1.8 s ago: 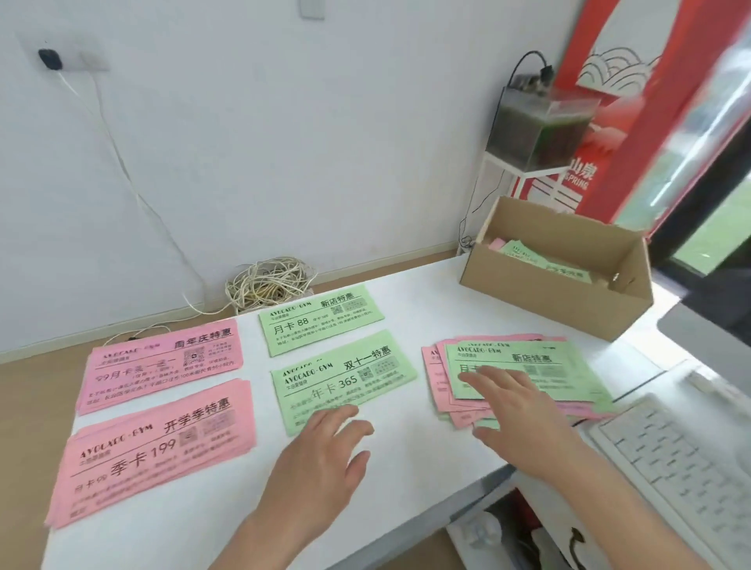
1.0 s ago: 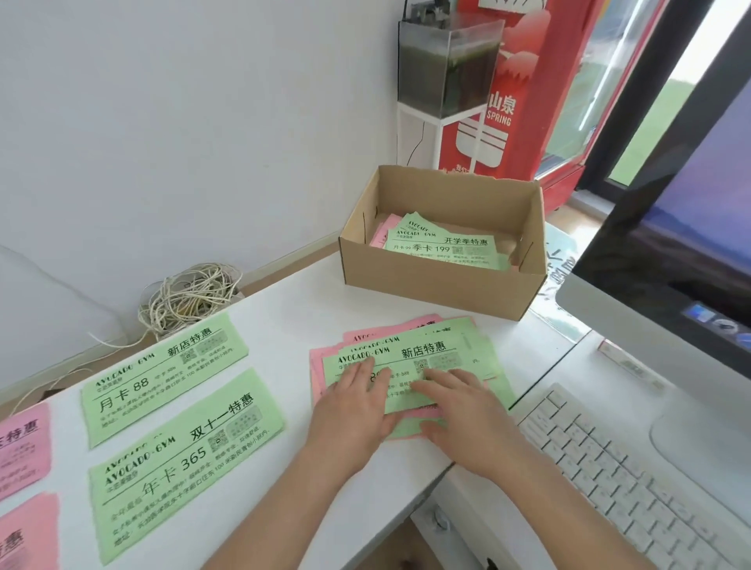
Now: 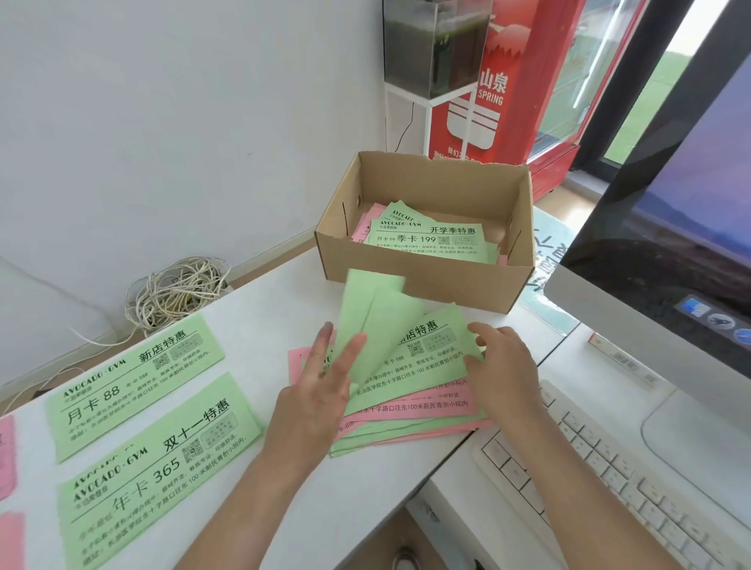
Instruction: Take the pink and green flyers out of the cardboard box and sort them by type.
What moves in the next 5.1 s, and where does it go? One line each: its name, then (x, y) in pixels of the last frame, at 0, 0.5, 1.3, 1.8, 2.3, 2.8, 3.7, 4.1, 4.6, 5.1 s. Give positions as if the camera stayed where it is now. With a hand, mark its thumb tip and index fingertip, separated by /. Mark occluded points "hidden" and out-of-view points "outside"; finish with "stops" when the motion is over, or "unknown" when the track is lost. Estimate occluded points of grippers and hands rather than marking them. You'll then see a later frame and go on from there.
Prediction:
bunch of green 月卡88 flyers: (390, 347) (380, 344) (373, 316) (362, 320) (388, 357) (390, 364) (400, 371) (386, 381) (183, 450) (101, 376)
left hand: (351, 385)/(363, 330) (371, 407)/(359, 375) (348, 395)/(358, 334) (366, 386)/(359, 348) (371, 407)/(388, 358) (345, 398)/(355, 388) (348, 416)/(340, 397) (330, 430)/(318, 403) (105, 516)/(38, 474) (41, 429)/outside
right hand: (473, 352)/(471, 320) (467, 318)/(476, 358) (462, 321)/(442, 328) (472, 311)/(449, 343) (479, 290)/(448, 316) (462, 356)/(446, 336) (460, 367)/(456, 304) (452, 374)/(433, 339) (272, 394)/(253, 393) (173, 338)/(164, 308)

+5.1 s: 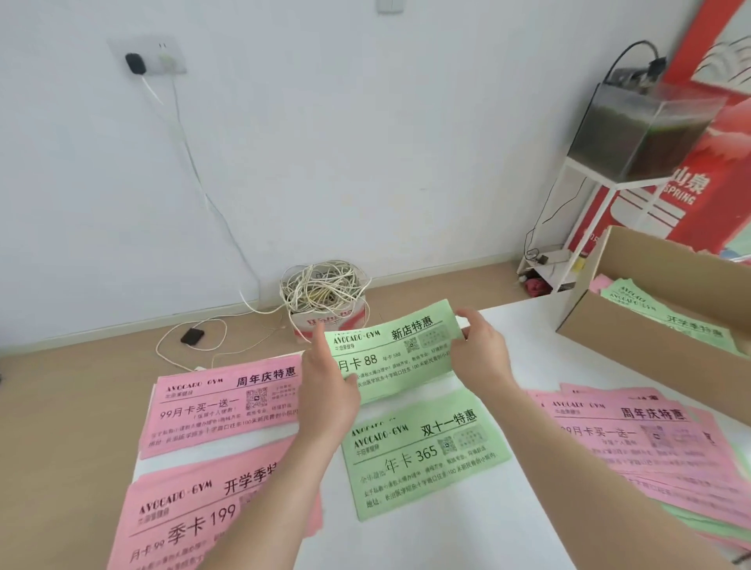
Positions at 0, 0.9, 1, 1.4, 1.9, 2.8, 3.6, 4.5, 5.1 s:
bunch of pink 周年庆 99 flyers: (622, 444) (622, 444) (622, 444) (626, 436) (634, 439) (639, 435) (623, 415) (614, 417) (621, 416)
left hand: (350, 377)/(323, 323) (430, 394)/(437, 384) (502, 419)/(510, 415) (621, 519)/(603, 460) (642, 491)/(609, 462) (628, 453)/(610, 462) (596, 435)/(644, 389) (616, 442)/(597, 404) (643, 464)/(623, 439)
right hand: (464, 342)/(452, 313) (556, 404)/(547, 379) (606, 441)/(597, 408) (718, 486)/(708, 440) outside/(728, 441) (723, 432)/(733, 465) (735, 448)/(718, 438) (698, 476)/(688, 445) (712, 476)/(700, 462)

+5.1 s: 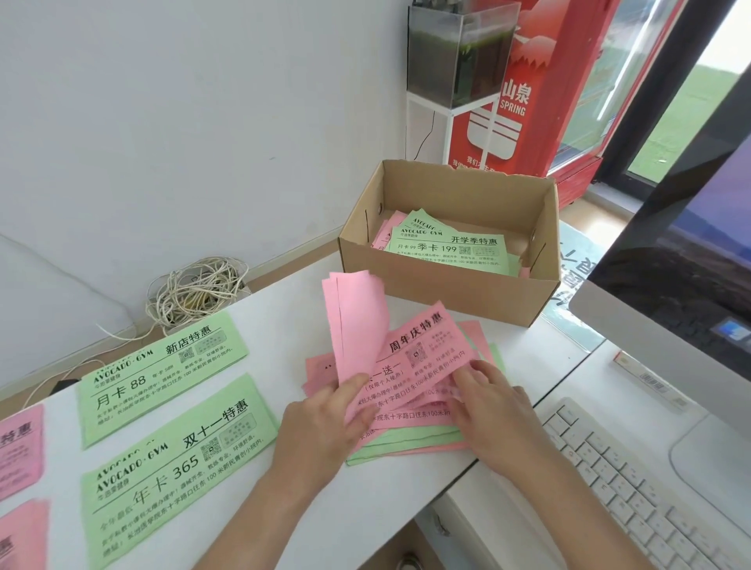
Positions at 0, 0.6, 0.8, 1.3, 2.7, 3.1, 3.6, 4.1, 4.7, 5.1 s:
bunch of pink 周年庆 99 flyers: (378, 358) (360, 355) (362, 354) (356, 373) (399, 369) (394, 364) (401, 354) (401, 349) (324, 384) (106, 547)
left hand: (377, 406)/(373, 383) (343, 382)/(336, 331) (368, 400)/(369, 384) (389, 416)/(363, 361) (368, 421)/(376, 412) (344, 382)/(285, 324) (358, 375)/(346, 354) (355, 372)/(365, 355) (251, 435)/(253, 412) outside
right hand: (450, 390)/(449, 378) (443, 403)/(453, 358) (444, 404)/(449, 359) (408, 398)/(415, 342) (449, 333)/(447, 338) (461, 339)/(455, 318) (459, 345)/(489, 281) (473, 347)/(457, 305) (413, 372)/(397, 343) (160, 534)/(117, 531)

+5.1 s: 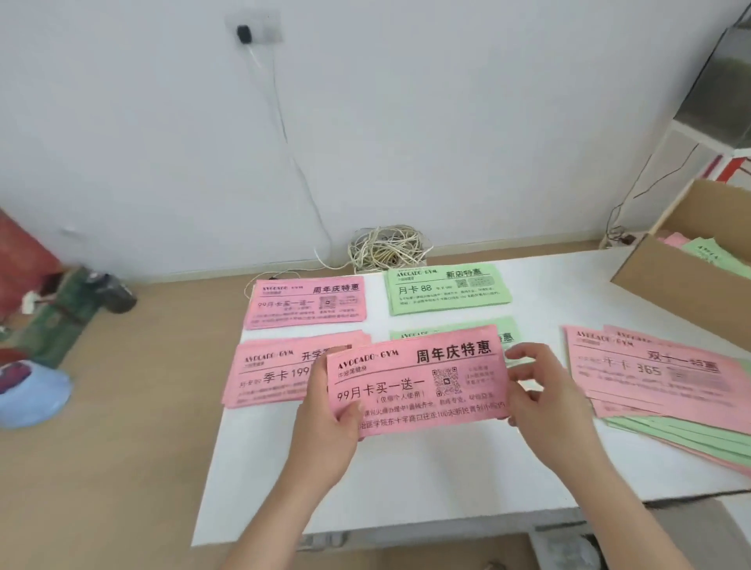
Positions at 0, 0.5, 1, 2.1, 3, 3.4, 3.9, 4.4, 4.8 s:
bunch of pink 周年庆 99 flyers: (418, 380) (319, 383) (316, 303) (310, 302) stops
bunch of pink 双十一 365 flyers: (659, 371) (659, 371) (659, 371) (659, 371) (659, 371) (659, 371) (646, 377) (643, 375) (642, 368)
left hand: (357, 403)/(343, 351) (244, 415)/(226, 371) (258, 307)/(259, 288) (287, 406)/(294, 334) (453, 380)/(467, 376) (652, 395)/(651, 390) (631, 429)/(627, 408) (609, 426)/(636, 407) (634, 371)/(658, 337)
right hand: (511, 380)/(503, 360) (377, 383)/(375, 358) (357, 310)/(349, 293) (328, 401)/(317, 331) (556, 394)/(552, 363) (731, 417)/(725, 383) outside (739, 390)/(741, 362) (723, 408)/(722, 403)

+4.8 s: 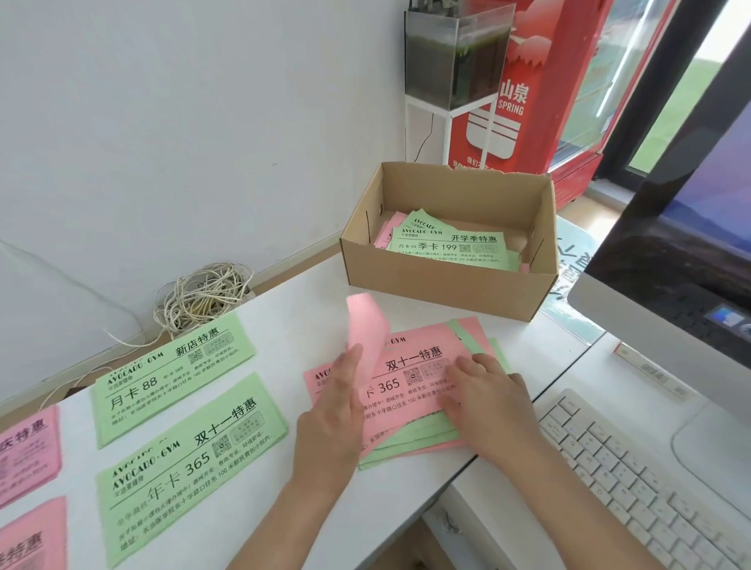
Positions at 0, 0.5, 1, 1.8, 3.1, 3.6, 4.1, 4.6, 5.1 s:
bunch of pink 双十一 365 flyers: (383, 373) (374, 370) (378, 370) (346, 350) (326, 391) (238, 487) (250, 484) (245, 501) outside
bunch of pink 开学季 199 flyers: hidden hidden hidden (399, 377) (388, 400) stops
left hand: (360, 393)/(363, 351) (396, 416)/(364, 358) (390, 410)/(350, 347) (397, 428)/(379, 379) (255, 439)/(250, 423) outside outside outside outside
right hand: (439, 389)/(445, 378) (401, 408)/(398, 356) (407, 409)/(417, 343) (403, 387)/(425, 334) (395, 384)/(371, 382) (236, 499)/(170, 459) (226, 532)/(181, 483) (217, 535)/(199, 521) outside

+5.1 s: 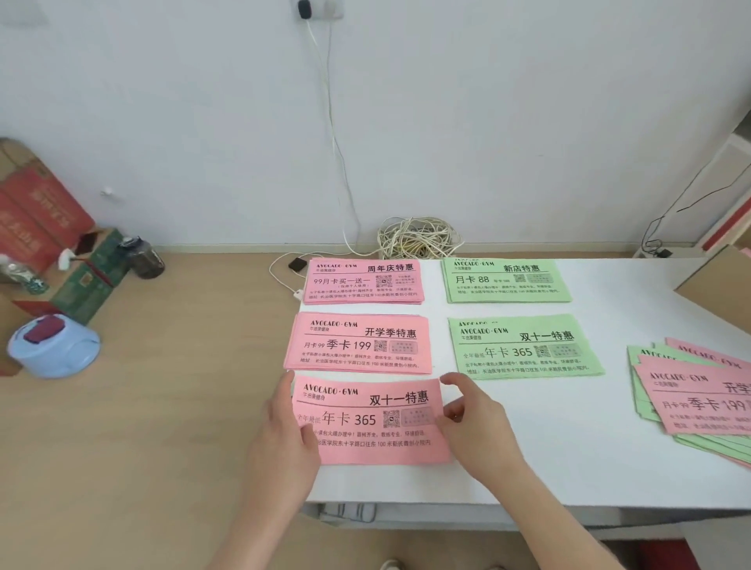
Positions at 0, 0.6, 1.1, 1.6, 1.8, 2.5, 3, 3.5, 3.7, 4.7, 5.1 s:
bunch of pink 双十一 365 flyers: (371, 420) (357, 423) (320, 400) stops
bunch of pink 开学季 199 flyers: (704, 398) (704, 398) (704, 398) (737, 395) (731, 392) (734, 390) (734, 369) (739, 340) (724, 339) (699, 384) (581, 408)
left hand: (304, 428)/(295, 371) (359, 459)/(360, 433) (519, 394)/(528, 376) (732, 436)/(710, 398) (696, 424)/(704, 414) (735, 435)/(724, 396) (705, 371)/(733, 338) (699, 371)/(739, 323) (706, 370)/(715, 325) (638, 379)/(664, 374) (509, 413)/(528, 395)
right hand: (445, 417)/(436, 381) (427, 410)/(422, 394) (647, 418)/(635, 388) outside outside outside outside outside outside outside (679, 401)/(701, 366)

